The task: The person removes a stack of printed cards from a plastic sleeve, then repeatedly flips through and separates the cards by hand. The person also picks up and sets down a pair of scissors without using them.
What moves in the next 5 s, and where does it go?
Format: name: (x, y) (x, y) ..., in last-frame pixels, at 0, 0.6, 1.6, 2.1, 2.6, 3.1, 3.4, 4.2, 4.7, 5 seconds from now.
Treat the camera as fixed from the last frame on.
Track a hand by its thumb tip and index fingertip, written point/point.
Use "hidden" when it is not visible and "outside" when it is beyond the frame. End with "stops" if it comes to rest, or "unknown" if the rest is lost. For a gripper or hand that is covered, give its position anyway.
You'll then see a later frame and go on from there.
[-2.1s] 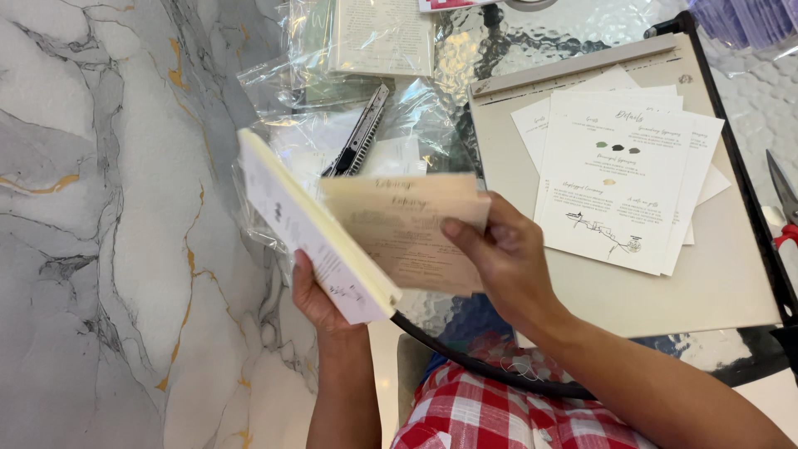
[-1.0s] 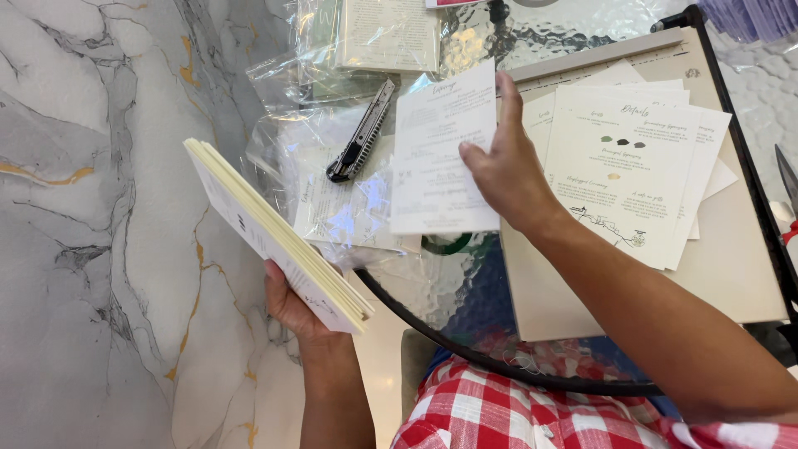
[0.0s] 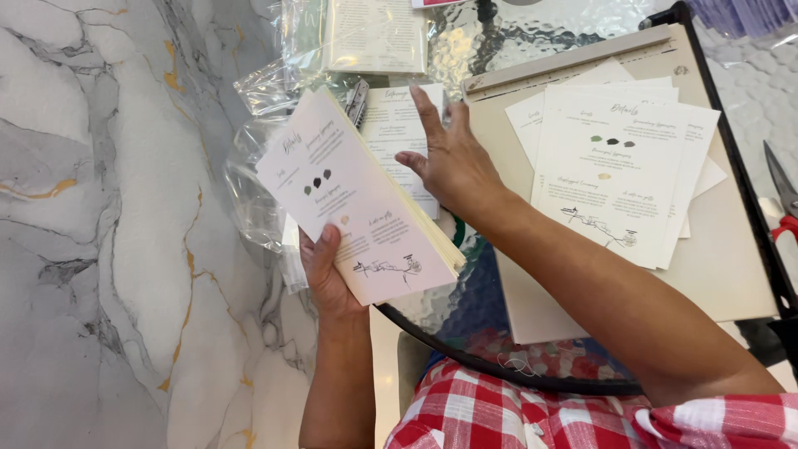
stack of printed Details cards: (359, 197) (517, 141) (569, 167) (561, 166) (530, 167) (517, 132) (464, 114) (553, 154) (554, 146) (557, 149)
printed Details card: (355, 200) (539, 143) (623, 164) (612, 160) (640, 152) (734, 130) (673, 140) (705, 103) stops
printed Details card: hidden hidden hidden hidden hidden (535, 133) (477, 116) (573, 157) stops
left hand: (331, 221)/(314, 188) (520, 172)/(475, 126) (559, 184)/(530, 149) (547, 177)/(520, 145) (542, 173)/(520, 139) (486, 153)/(456, 116) (432, 148)/(406, 110) (536, 159)/(503, 134) stops
right hand: (397, 155)/(415, 89) (637, 183)/(626, 149) (654, 157)/(733, 92) (658, 162)/(729, 100) (680, 161)/(701, 163) (766, 144)/(793, 198) (715, 144)/(730, 185) (679, 145)/(690, 128) (660, 159)/(670, 125) (636, 162)/(664, 151)

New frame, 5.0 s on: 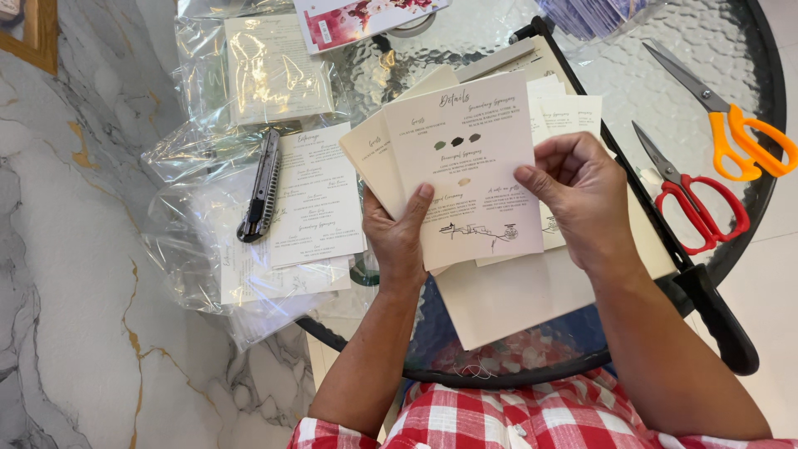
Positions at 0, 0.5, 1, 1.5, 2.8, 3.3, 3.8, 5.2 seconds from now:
printed Details card: (464, 171) (464, 171) (479, 174) (485, 170) (659, 78) (544, 148) (549, 197) (549, 197)
left hand: (427, 181)/(396, 166) (421, 182)/(399, 169) (432, 192)/(409, 167) (434, 190)/(410, 167) (409, 174)/(390, 166) (393, 169)/(375, 163) (391, 169)/(376, 168) (411, 180)/(383, 155)
right hand: (515, 167)/(537, 154) (520, 157)/(537, 124) (530, 124)/(541, 71) (538, 117)/(547, 69) (706, 77)/(726, 98) (543, 150)/(573, 137) (527, 151)/(549, 131) (534, 134)/(517, 118)

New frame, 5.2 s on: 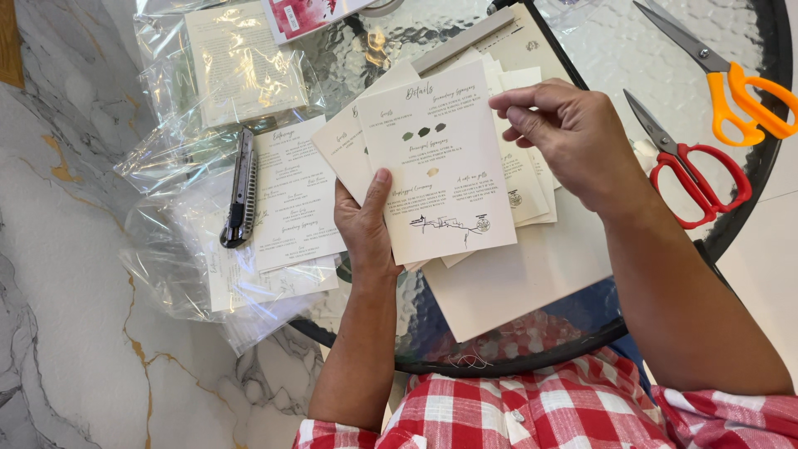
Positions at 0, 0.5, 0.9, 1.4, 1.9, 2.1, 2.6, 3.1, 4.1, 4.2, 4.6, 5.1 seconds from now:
stack of printed Details cards: (421, 165) (414, 162) (379, 178) (372, 155) (392, 158) (393, 159) (395, 157) (395, 157) (406, 259) (412, 261) (419, 264) (379, 220)
printed Details card: (436, 163) (429, 159) (429, 138) (537, 69) (483, 86) stops
printed Details card: hidden hidden hidden (387, 154) (410, 156) (414, 157) (417, 155) (427, 155) (568, 68) (558, 87) (525, 133) (466, 161)
left hand: (385, 173)/(356, 148) (386, 173)/(357, 150) (375, 174)/(355, 148) (334, 182)/(316, 145) (355, 166)/(334, 162) (362, 169)/(341, 167) (367, 168)/(341, 169) (370, 165)/(348, 165) (375, 247)/(331, 210) (382, 245)/(322, 210) (378, 244)/(334, 218) (445, 214)/(436, 185)
right hand: (509, 116)/(491, 99) (494, 123)/(475, 99) (483, 146)/(486, 92) (581, 93)/(594, 102) (516, 140)/(516, 127) (499, 152)/(480, 127) (483, 160)/(477, 127) (485, 162)/(494, 168) (618, 105)/(634, 118) (608, 117)/(627, 133) (582, 156)/(592, 160) (708, 149)/(703, 143)

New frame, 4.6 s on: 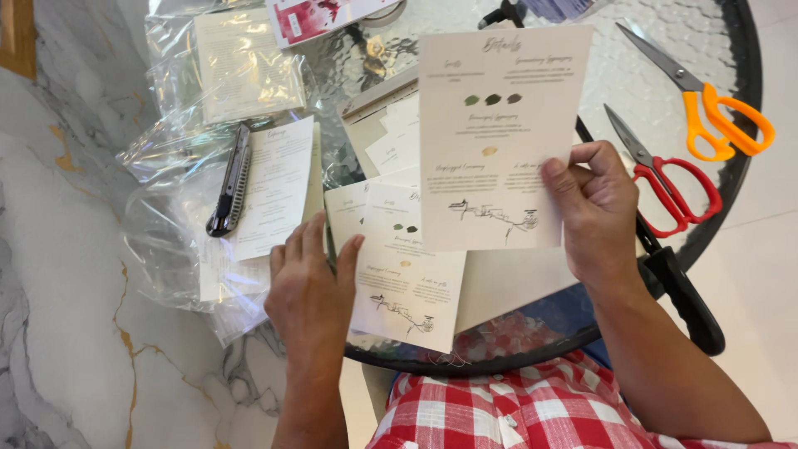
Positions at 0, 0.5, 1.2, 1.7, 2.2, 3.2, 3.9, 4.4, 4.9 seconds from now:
stack of printed Details cards: (397, 259) (361, 215) stops
printed Details card: (499, 140) (442, 162) (429, 195) (456, 205) (458, 207) (463, 208) (464, 209) (479, 222) (483, 222)
orange-handled scissors: (692, 89) (692, 89) (737, 94) (548, 235) (547, 240) (551, 239) (552, 238) (560, 220) (562, 221)
left hand: (359, 239)/(318, 213) (420, 211)/(414, 184) (389, 227)/(389, 204) (413, 237)/(380, 192) (418, 241)/(380, 197) (426, 242)/(388, 198) (426, 242)/(387, 199) (436, 252)/(401, 209) (440, 252)/(405, 210)
right hand: (550, 162)/(560, 167) (670, 161)/(666, 156) (750, 148)/(769, 102) (529, 313)/(531, 247) (532, 314)/(527, 249) (529, 306)/(530, 250) (521, 308)/(528, 255) (529, 300)/(534, 247) (523, 308)/(539, 255)

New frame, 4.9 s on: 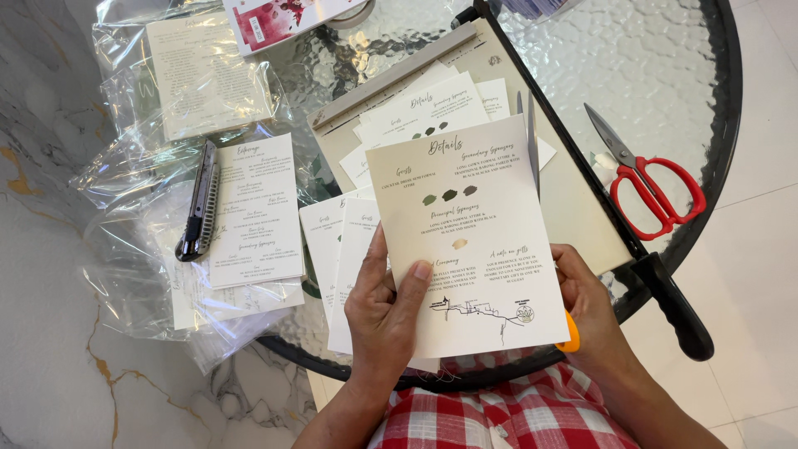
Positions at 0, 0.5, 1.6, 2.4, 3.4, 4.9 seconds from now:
printed Details card: (465, 236) (472, 238) (493, 247) (390, 212) (442, 242) (460, 251)
orange-handled scissors: (547, 231) (551, 230) (573, 240) (780, 221) (529, 230) (543, 235)
left hand: (422, 271)/(383, 225) (429, 271)/(392, 224) (444, 277)/(410, 226) (356, 255)/(301, 222) (399, 276)/(366, 224) (416, 286)/(382, 234)
right hand: (511, 322)/(525, 263) (516, 324)/(531, 267) (595, 290)/(547, 269) (730, 215)/(763, 174) (519, 302)/(511, 249) (547, 313)/(525, 246)

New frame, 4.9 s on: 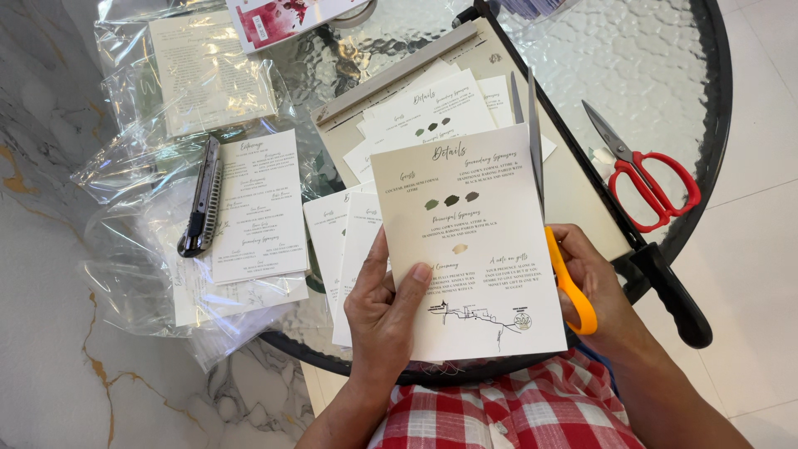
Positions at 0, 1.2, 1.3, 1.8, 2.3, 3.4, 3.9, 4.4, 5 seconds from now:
printed Details card: (466, 241) (467, 238) (469, 238) (471, 238) (469, 238) (482, 240) (477, 240) (481, 240) (487, 239)
left hand: (424, 275)/(388, 225) (425, 271)/(392, 224) (427, 271)/(393, 223) (427, 271)/(392, 225) (427, 272)/(391, 226) (438, 271)/(407, 225) (432, 271)/(400, 226) (437, 272)/(406, 224) (441, 272)/(409, 225)
right hand: (554, 299)/(529, 237) (548, 301)/(523, 243) (556, 302)/(524, 243) (522, 308)/(524, 243) (551, 305)/(529, 244) (520, 305)/(530, 247) (557, 301)/(529, 239) (533, 296)/(534, 240) (528, 299)/(536, 242)

